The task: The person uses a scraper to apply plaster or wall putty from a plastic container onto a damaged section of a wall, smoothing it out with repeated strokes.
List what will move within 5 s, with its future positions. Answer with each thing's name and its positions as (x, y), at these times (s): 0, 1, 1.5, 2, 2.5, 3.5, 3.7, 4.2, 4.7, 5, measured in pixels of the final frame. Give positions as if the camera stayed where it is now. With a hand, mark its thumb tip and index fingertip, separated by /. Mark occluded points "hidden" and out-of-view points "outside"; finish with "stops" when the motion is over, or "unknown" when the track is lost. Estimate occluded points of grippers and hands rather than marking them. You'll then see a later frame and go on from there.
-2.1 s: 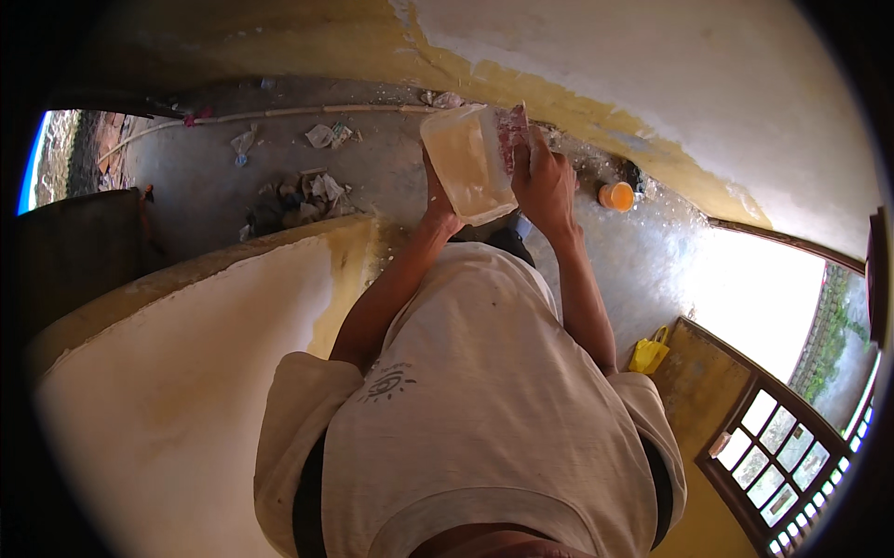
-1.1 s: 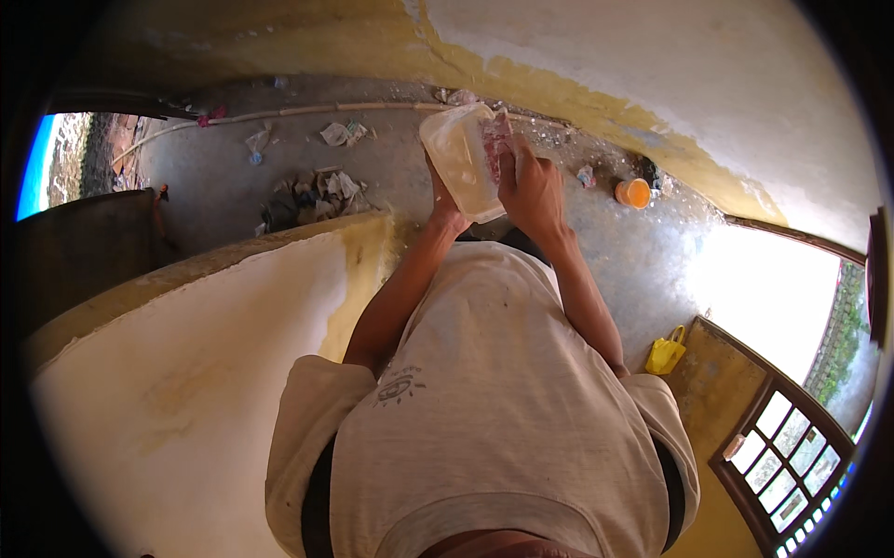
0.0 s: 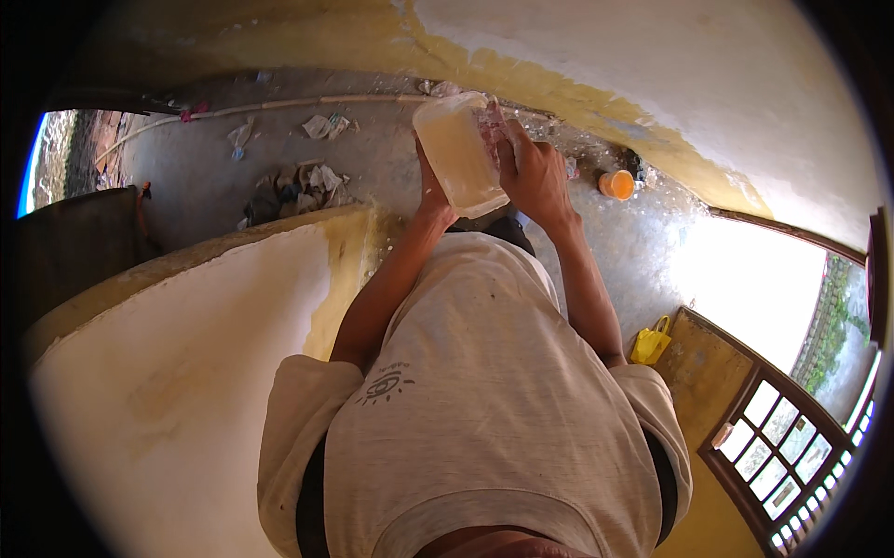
clear rectangular plastic putty container: (462, 153) (466, 151) (469, 150) (469, 151) (457, 144) (533, 126) (552, 129) (577, 129) (611, 134) (618, 136)
reddish putty scraper: (490, 133) (500, 123) (509, 124) (497, 132) (484, 129) (567, 115) (598, 107) (623, 129) (648, 119) (649, 128)
left hand: (416, 131)/(463, 114) (413, 133)/(464, 119) (414, 132)/(467, 117) (421, 132)/(475, 120) (417, 127)/(463, 111) (492, 106)/(534, 96) (514, 105)/(556, 97) (547, 106)/(581, 98) (582, 109)/(614, 104) (596, 114)/(622, 108)
right hand: (502, 145)/(503, 125) (513, 137)/(509, 114) (518, 135)/(518, 118) (504, 142)/(504, 121) (503, 138)/(500, 119) (577, 131)/(576, 115) (603, 123)/(603, 104) (630, 144)/(632, 133) (656, 134)/(654, 114) (658, 140)/(656, 125)

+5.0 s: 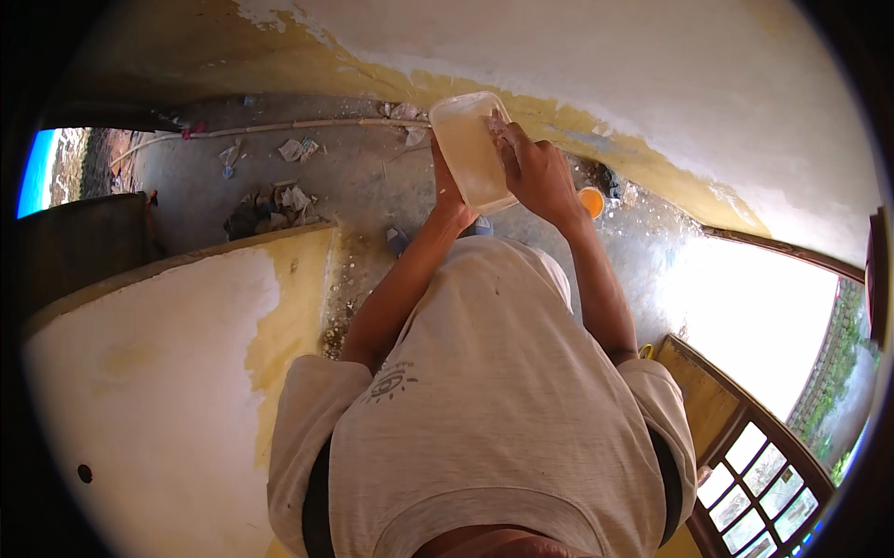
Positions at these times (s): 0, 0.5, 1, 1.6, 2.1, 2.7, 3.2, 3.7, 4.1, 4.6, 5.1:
clear rectangular plastic putty container: (472, 151) (469, 155) (457, 156) (452, 161) (454, 162) (447, 155) (455, 154) stops
reddish putty scraper: (499, 135) (495, 140) (466, 143) (477, 137) (469, 147) (471, 137) (493, 125) (471, 141) (473, 139) (476, 140) (467, 151)
left hand: (435, 132)/(480, 118) (441, 139)/(479, 123) (430, 148)/(463, 129) (423, 152)/(459, 134) (429, 150)/(458, 129) (420, 147)/(454, 127) (415, 144)/(458, 122) (427, 150)/(458, 131) (427, 151)/(458, 131) (428, 155)/(458, 137) (435, 150)/(460, 130)
right hand: (509, 147)/(513, 130) (512, 147)/(511, 131) (479, 158)/(479, 140) (487, 155)/(485, 132) (484, 158)/(486, 137) (482, 144)/(486, 123) (504, 141)/(507, 123) (487, 148)/(489, 140) (488, 151)/(489, 136) (490, 149)/(491, 141) (480, 158)/(481, 146)

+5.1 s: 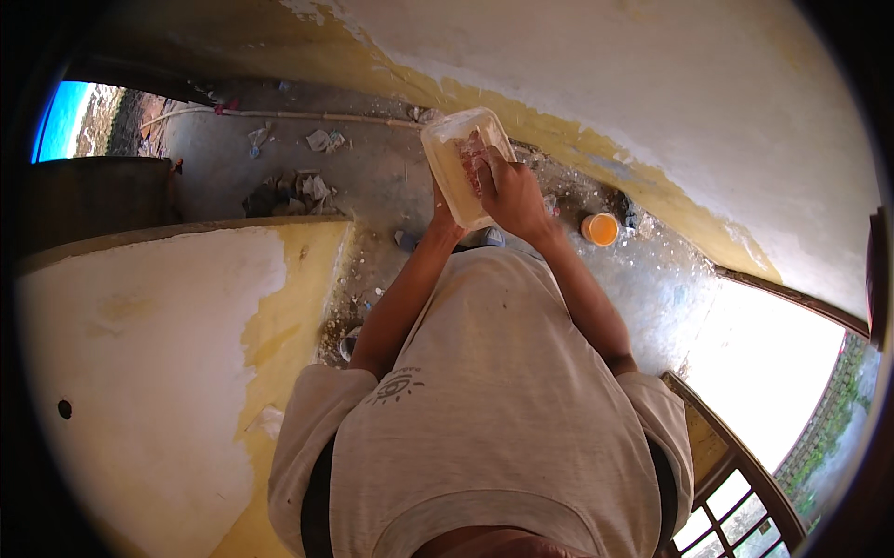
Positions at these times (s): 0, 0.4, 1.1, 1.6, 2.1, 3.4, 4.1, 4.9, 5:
clear rectangular plastic putty container: (464, 166) (462, 170) (460, 170) (462, 167) (463, 158) (363, 133) (332, 131) (319, 142) (318, 144)
reddish putty scraper: (472, 159) (467, 162) (487, 152) (472, 159) (506, 134) (355, 107) (334, 100) (310, 125) (307, 125)
left hand: (444, 157)/(471, 139) (441, 160)/(470, 142) (436, 165)/(470, 153) (440, 158)/(470, 141) (437, 154)/(472, 139) (346, 118)/(375, 104) (310, 121)/(343, 112) (300, 130)/(328, 117) (300, 132)/(329, 119)
right hand: (484, 168)/(487, 155) (479, 171)/(484, 160) (501, 161)/(503, 144) (488, 166)/(489, 152) (514, 144)/(517, 136) (358, 114)/(370, 101) (337, 103)/(351, 90) (313, 138)/(320, 121) (309, 141)/(314, 124)

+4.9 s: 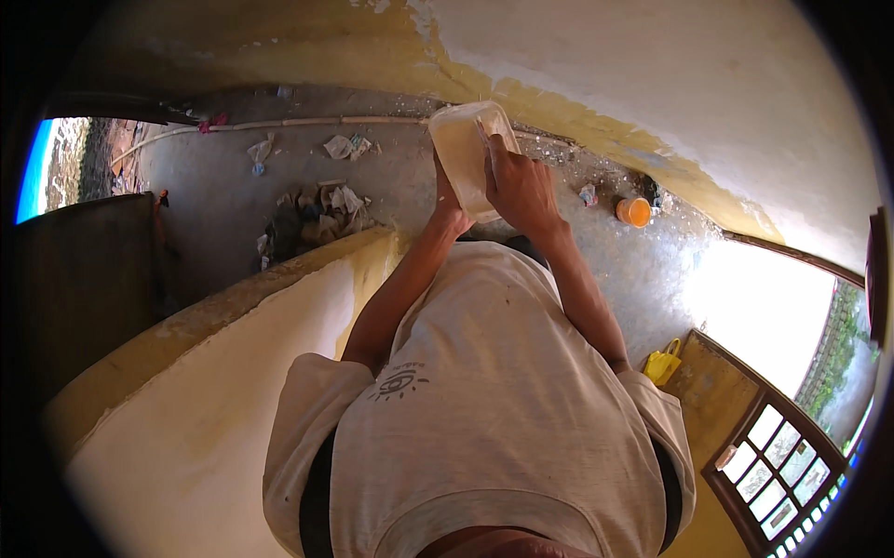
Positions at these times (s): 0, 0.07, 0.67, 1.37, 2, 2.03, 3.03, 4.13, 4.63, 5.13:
clear rectangular plastic putty container: (471, 158) (467, 159) (469, 156) (473, 162) (471, 157) (474, 154) (469, 161) (476, 176) stops
reddish putty scraper: (483, 139) (479, 140) (480, 148) (512, 142) (478, 156) (473, 161) (489, 149) (495, 160) (498, 161) (489, 170)
right hand: (495, 157)/(495, 136) (488, 161)/(488, 139) (496, 159)/(500, 139) (512, 159)/(519, 142) (487, 179)/(494, 155) (488, 178)/(495, 154) (500, 172)/(508, 150) (501, 178)/(508, 157) (511, 172)/(513, 151) (506, 179)/(509, 162)

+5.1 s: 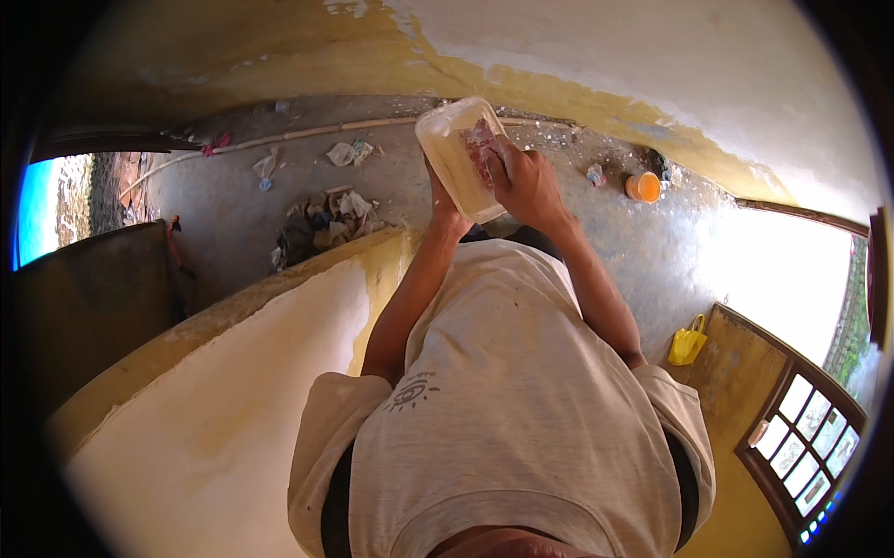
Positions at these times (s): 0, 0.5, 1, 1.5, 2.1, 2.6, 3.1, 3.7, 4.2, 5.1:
reddish putty scraper: (479, 149) (491, 143) (496, 135) (496, 123) (492, 117) (482, 125) (469, 138) (488, 126) (497, 125) (489, 135)
right hand: (497, 156)/(499, 139) (501, 148)/(506, 147) (505, 140)/(506, 135) (504, 137)/(509, 126) (498, 142)/(505, 126) (490, 159)/(492, 130) (490, 166)/(491, 144) (501, 155)/(503, 136) (505, 150)/(509, 136) (501, 159)/(508, 146)

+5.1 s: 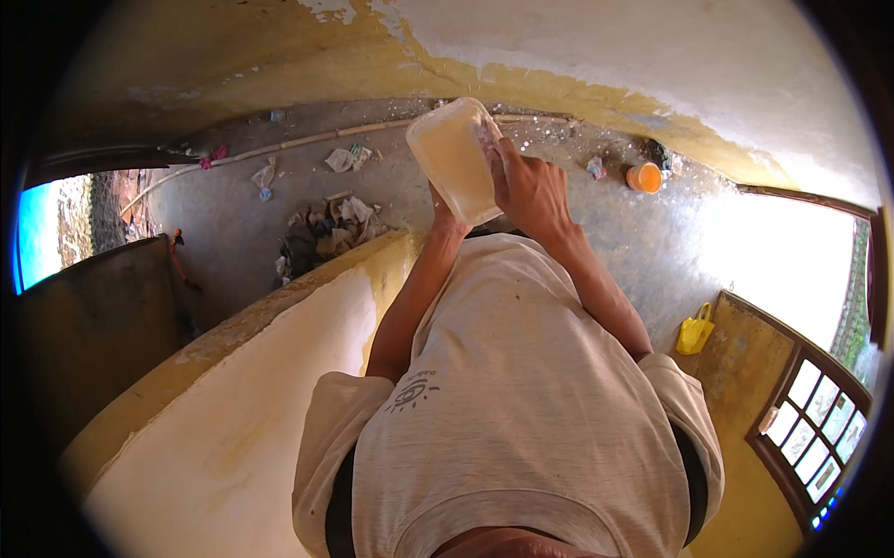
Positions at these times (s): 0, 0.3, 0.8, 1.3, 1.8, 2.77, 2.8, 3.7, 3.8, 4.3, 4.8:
clear rectangular plastic putty container: (455, 160) (466, 156) (477, 151) (527, 133) (565, 134) (630, 140) (631, 142) (643, 144) stops
reddish putty scraper: (486, 141) (491, 137) (494, 141) (537, 131) (599, 115) (660, 134) (666, 131) (685, 135) (696, 128) (692, 134) (691, 135)
left hand: (439, 152)/(465, 134) (443, 141)/(472, 125) (458, 137)/(481, 120) (502, 123)/(522, 109) (552, 118)/(565, 107) (615, 126)/(627, 114) (617, 126)/(630, 114) (630, 128)/(642, 118) (630, 130)/(644, 120) (644, 132)/(652, 122) (636, 135)/(649, 125)
right hand: (499, 164)/(506, 151) (498, 159)/(503, 142) (506, 164)/(510, 142) (551, 145)/(558, 133) (610, 139)/(614, 120) (671, 151)/(672, 138) (674, 150)/(675, 138) (692, 149)/(689, 141) (702, 142)/(698, 133) (697, 149)/(693, 139) (696, 146)/(691, 137)

